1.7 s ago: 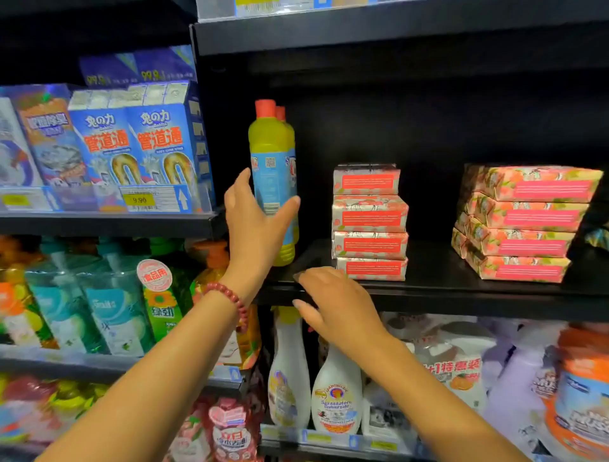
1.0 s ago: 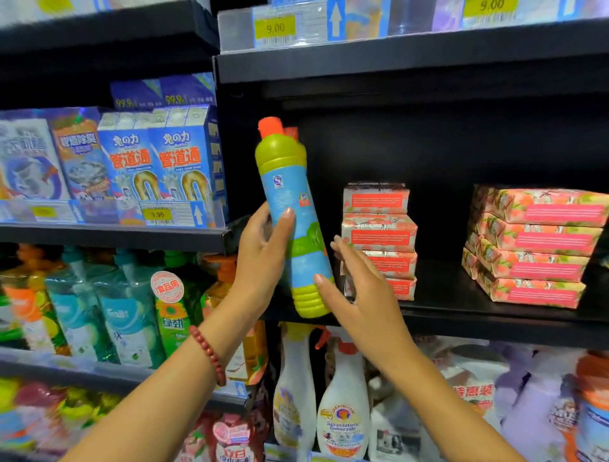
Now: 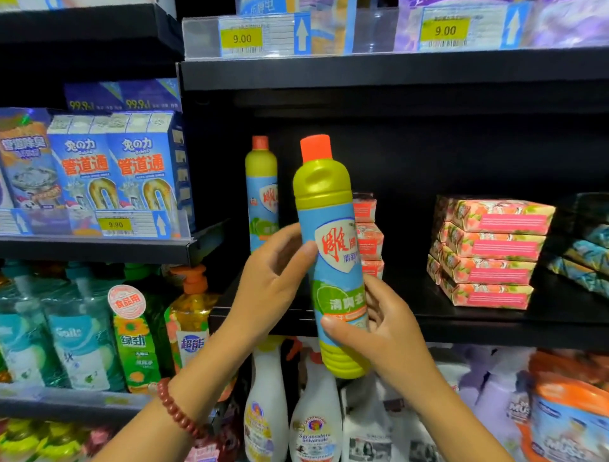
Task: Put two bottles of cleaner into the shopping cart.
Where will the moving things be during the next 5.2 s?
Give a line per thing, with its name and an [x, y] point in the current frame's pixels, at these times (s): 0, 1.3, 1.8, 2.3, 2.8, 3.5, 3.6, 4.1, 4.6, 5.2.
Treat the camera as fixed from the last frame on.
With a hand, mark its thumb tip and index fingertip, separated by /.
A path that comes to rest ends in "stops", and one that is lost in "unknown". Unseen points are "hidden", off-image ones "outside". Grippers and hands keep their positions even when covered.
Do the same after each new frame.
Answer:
yellow cleaner bottle with blue label: [332, 255] [405, 210] [407, 212] [407, 212] [407, 212] [407, 212] [407, 212] [406, 212] [457, 230] outside
yellow cleaner bottle with blue label: [263, 200] [263, 200] [263, 200] [265, 201] [267, 214] [294, 221] [300, 226] [310, 257] [331, 283] outside
left hand: [318, 242]/[324, 232] [297, 293]/[295, 302] [280, 251]/[279, 247] [284, 213]/[256, 206] [276, 227]/[268, 209] [331, 255]/[310, 222] [347, 263]/[322, 235] [339, 273]/[331, 250] [365, 304]/[350, 278] outside
right hand: [319, 321]/[329, 276] [388, 256]/[400, 238] [290, 316]/[291, 282] [276, 321]/[266, 292] [292, 297]/[287, 273] [283, 326]/[323, 295] [285, 334]/[323, 300] [388, 222]/[418, 204] [415, 255]/[442, 234] outside

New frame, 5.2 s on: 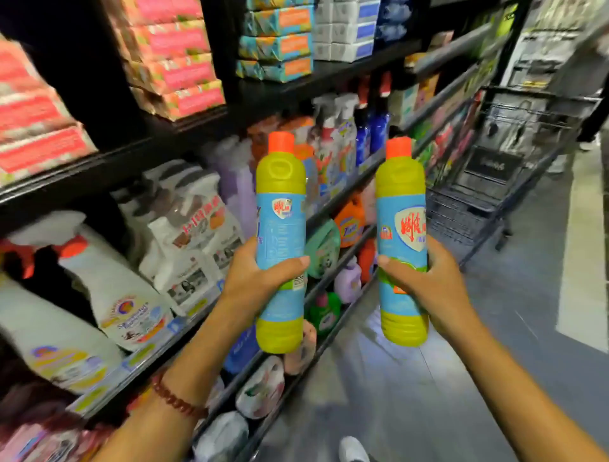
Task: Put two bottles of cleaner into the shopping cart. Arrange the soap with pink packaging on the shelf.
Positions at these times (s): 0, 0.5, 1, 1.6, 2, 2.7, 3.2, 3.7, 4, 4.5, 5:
yellow cleaner bottle with blue label: [402, 242] outside outside outside outside [541, 159] [463, 201] [455, 227] [461, 217] [453, 215] [453, 215]
yellow cleaner bottle with blue label: [281, 243] [534, 393] outside outside outside [512, 171] [459, 211] [448, 231] [456, 215] stops
left hand: [306, 262]/[298, 248] [561, 430]/[553, 411] outside outside outside [527, 162]/[504, 175] [465, 207]/[459, 210] [455, 226]/[449, 231] [461, 212]/[453, 216] [553, 185]/[538, 182] outside
right hand: [375, 260]/[387, 240] outside outside outside outside [544, 157]/[539, 153] [465, 200]/[466, 197] [459, 224]/[458, 222] [469, 210]/[465, 211] [537, 166]/[531, 162] [572, 199]/[564, 197]

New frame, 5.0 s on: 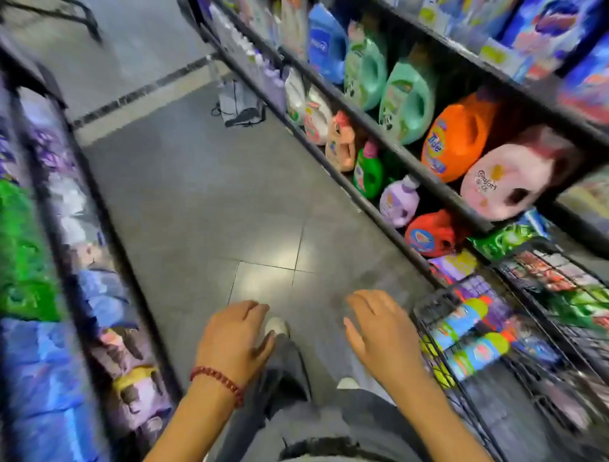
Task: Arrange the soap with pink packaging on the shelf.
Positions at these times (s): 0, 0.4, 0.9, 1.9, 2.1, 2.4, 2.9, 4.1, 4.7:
left hand: [265, 352]/[262, 325] [197, 218]/[193, 202] [212, 76]/[213, 71] outside outside outside outside outside outside
right hand: [350, 331]/[355, 312] [268, 224]/[267, 210] [272, 108]/[274, 90] outside outside outside outside outside outside

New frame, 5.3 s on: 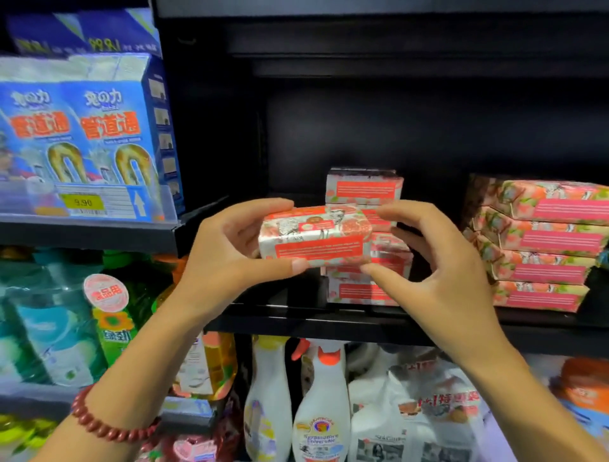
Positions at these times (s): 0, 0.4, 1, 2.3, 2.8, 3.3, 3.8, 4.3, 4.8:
pink goat milk soap bar: [315, 236] [276, 285] [293, 276] [284, 264] stops
pink goat milk soap bar: [385, 255] [385, 255] [385, 255] [368, 272] [355, 251] [359, 252] [354, 259] [342, 261] [284, 235]
left hand: [305, 264]/[296, 204] [271, 304]/[260, 255] [285, 290]/[284, 264] [297, 249]/[312, 256] [342, 255]/[330, 231] [356, 267]/[347, 221] [362, 293]/[341, 220] [343, 280]/[327, 231] [286, 256]/[261, 212]
right hand: [358, 263]/[373, 212] [331, 331]/[344, 312] [343, 330]/[348, 316] [380, 275]/[383, 243] [365, 283]/[389, 201] [379, 264]/[384, 231] [369, 264]/[373, 212] [359, 264]/[362, 238] [339, 306]/[349, 283]

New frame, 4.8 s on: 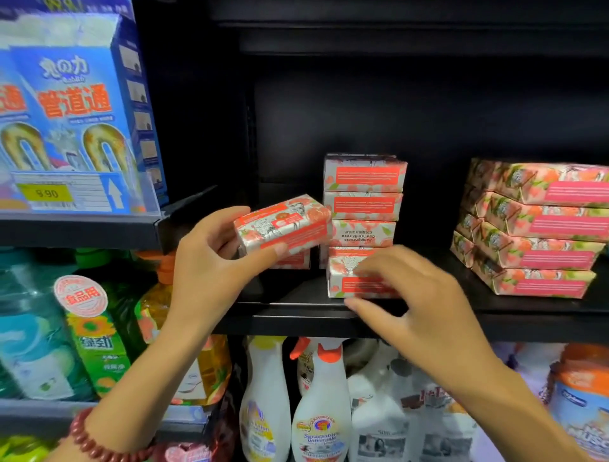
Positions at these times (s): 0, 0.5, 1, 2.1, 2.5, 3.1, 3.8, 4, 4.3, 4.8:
pink goat milk soap bar: [284, 227] [277, 230] [275, 227] stops
pink goat milk soap bar: [362, 274] [362, 274] [362, 274] [368, 273] [354, 258] [354, 259] [342, 269] [328, 263] [286, 200] [274, 201]
left hand: [287, 249]/[255, 202] [275, 239]/[255, 208] [254, 236]/[259, 210] [326, 255]/[316, 244] [346, 278]/[336, 240] [356, 295]/[334, 231] [328, 272]/[317, 227] [318, 284]/[308, 236] [289, 217]/[258, 184] [275, 204]/[245, 180]
right hand: [344, 302]/[354, 276] [338, 340]/[344, 320] [336, 343]/[344, 325] [360, 301]/[378, 240] [369, 288]/[399, 198] [368, 282]/[371, 243] [354, 275]/[368, 239] [346, 279]/[355, 240] [337, 299]/[340, 260] [333, 316]/[334, 296]

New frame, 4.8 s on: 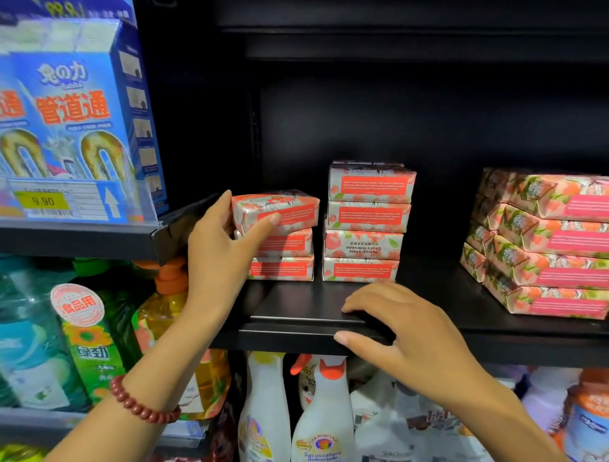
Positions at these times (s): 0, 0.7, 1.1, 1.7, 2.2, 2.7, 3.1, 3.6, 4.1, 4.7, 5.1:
pink goat milk soap bar: [372, 184] [372, 184] [367, 186] [354, 264] [356, 285] [365, 275] [353, 258] [347, 270] [304, 222] [287, 184] [274, 185]
left hand: [277, 214]/[248, 188] [279, 259]/[264, 220] [320, 306]/[314, 311] [335, 237]/[339, 257] [332, 282]/[339, 265] [345, 289]/[342, 255] [353, 301]/[328, 217] [342, 294]/[326, 229] [317, 253]/[285, 189] [299, 185]/[262, 152] [270, 183]/[244, 161]
right hand: [336, 334]/[337, 311] [368, 253]/[373, 221] [358, 215]/[378, 168] [372, 271]/[378, 243] [381, 287]/[373, 229] [374, 296]/[386, 258] [368, 285]/[372, 214] [351, 292]/[373, 240] [354, 321]/[351, 260] [343, 342]/[334, 307] [343, 342]/[334, 308]

